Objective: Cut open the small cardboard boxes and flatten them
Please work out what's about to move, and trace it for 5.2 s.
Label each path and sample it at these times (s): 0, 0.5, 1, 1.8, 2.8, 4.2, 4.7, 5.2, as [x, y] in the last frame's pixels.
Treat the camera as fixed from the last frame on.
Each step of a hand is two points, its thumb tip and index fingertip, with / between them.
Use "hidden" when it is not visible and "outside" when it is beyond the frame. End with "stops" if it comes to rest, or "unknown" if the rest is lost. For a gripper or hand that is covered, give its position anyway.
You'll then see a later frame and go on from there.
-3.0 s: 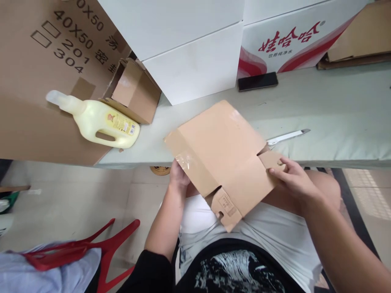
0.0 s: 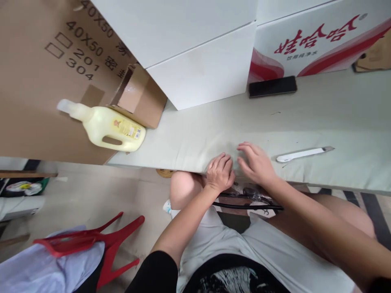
small taped cardboard box: [139, 98] [139, 98] [143, 98] [171, 133] [239, 155] [245, 153] [241, 157] [241, 157]
left hand: [234, 171]/[236, 162] [164, 143]/[161, 139] [139, 109]/[132, 104] [143, 153]/[143, 153] [196, 163]/[197, 166] [215, 174]/[219, 175] [211, 151]/[209, 146] [231, 177]/[225, 150]
right hand: [239, 158]/[236, 151] [229, 160]/[228, 153] [230, 160]/[228, 154] [229, 160]/[227, 155] [278, 145]/[269, 142] [266, 143]/[266, 113] [278, 154]/[269, 141] [265, 159]/[263, 154]

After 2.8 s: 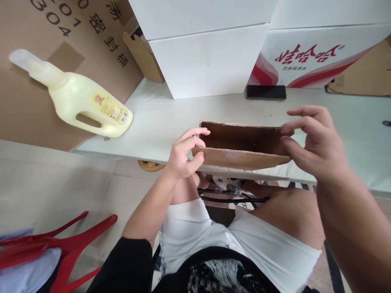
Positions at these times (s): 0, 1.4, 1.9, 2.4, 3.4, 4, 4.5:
left hand: [200, 151]/[202, 155] [219, 164]/[222, 166] [216, 141]/[215, 135] [232, 168]/[228, 141] [210, 143]/[229, 151] [227, 173]/[244, 191] [253, 142]/[249, 136]
right hand: [280, 139]/[271, 136] [269, 137]/[269, 111] [277, 148]/[269, 137] [264, 153]/[262, 149] [282, 189]/[285, 152] [258, 181]/[262, 161] [258, 181]/[257, 163]

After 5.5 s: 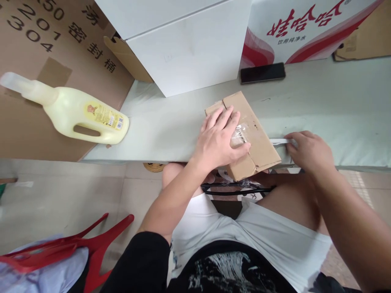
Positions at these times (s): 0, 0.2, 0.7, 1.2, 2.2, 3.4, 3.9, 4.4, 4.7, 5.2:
small taped cardboard box: [244, 137] [243, 136] [239, 137] stops
white utility knife: [282, 142] [325, 124] [302, 141] [284, 145] [276, 147] [270, 148] [274, 149] [280, 149] [279, 149] [284, 148]
left hand: [245, 144]/[237, 114] [244, 142]/[238, 114] [246, 142]/[233, 107] [243, 133]/[233, 115] [236, 132]/[223, 114] stops
right hand: [286, 142]/[285, 140] [306, 134]/[318, 130] [319, 114]/[276, 121] [258, 131]/[261, 123] [250, 135]/[249, 132] [246, 138]/[246, 134] [247, 139]/[248, 135] [249, 140]/[250, 137] [248, 140]/[249, 139] [251, 140]/[253, 141]

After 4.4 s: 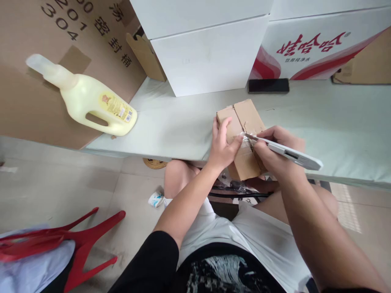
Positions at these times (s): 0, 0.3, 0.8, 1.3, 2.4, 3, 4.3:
small taped cardboard box: [243, 139] [243, 138] [243, 139] [243, 139] [243, 139] [244, 139] [229, 142]
white utility knife: [286, 151] [285, 151] [289, 150] [295, 153] [291, 149] [308, 155] [291, 147]
left hand: [244, 134]/[231, 118] [244, 134]/[232, 117] [244, 134]/[233, 117] [244, 134]/[232, 118] [244, 134]/[231, 118] [244, 134]/[231, 118] [218, 148]/[213, 135]
right hand: [256, 142]/[257, 140] [255, 142]/[255, 141] [259, 142]/[259, 143] [262, 144]/[262, 145] [259, 147]/[264, 146] [270, 149]/[276, 153] [266, 164]/[265, 149]

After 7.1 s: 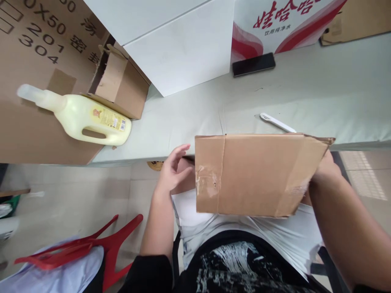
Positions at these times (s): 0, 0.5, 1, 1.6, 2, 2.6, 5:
small taped cardboard box: [257, 175] [250, 179] [224, 157] [233, 135] [254, 125] [323, 91] [343, 17]
right hand: [282, 150]/[286, 143] [280, 145]/[282, 142] [258, 159]/[253, 152] [264, 166]/[256, 162] unknown

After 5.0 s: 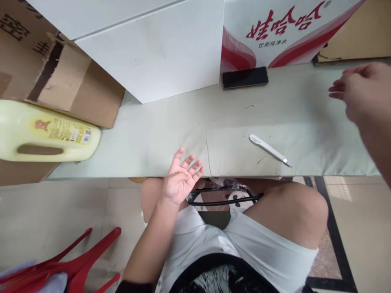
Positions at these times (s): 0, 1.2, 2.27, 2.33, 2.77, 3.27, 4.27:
small cardboard box with torn flaps: [78, 85] [78, 85] [78, 85] [78, 85] [85, 88] [99, 109] [222, 181]
left hand: [192, 177]/[183, 151] [175, 195]/[179, 171] [105, 158]/[106, 151] [98, 145]/[96, 140] [89, 112]/[58, 97] [85, 117]/[71, 117] [162, 202]/[175, 204]

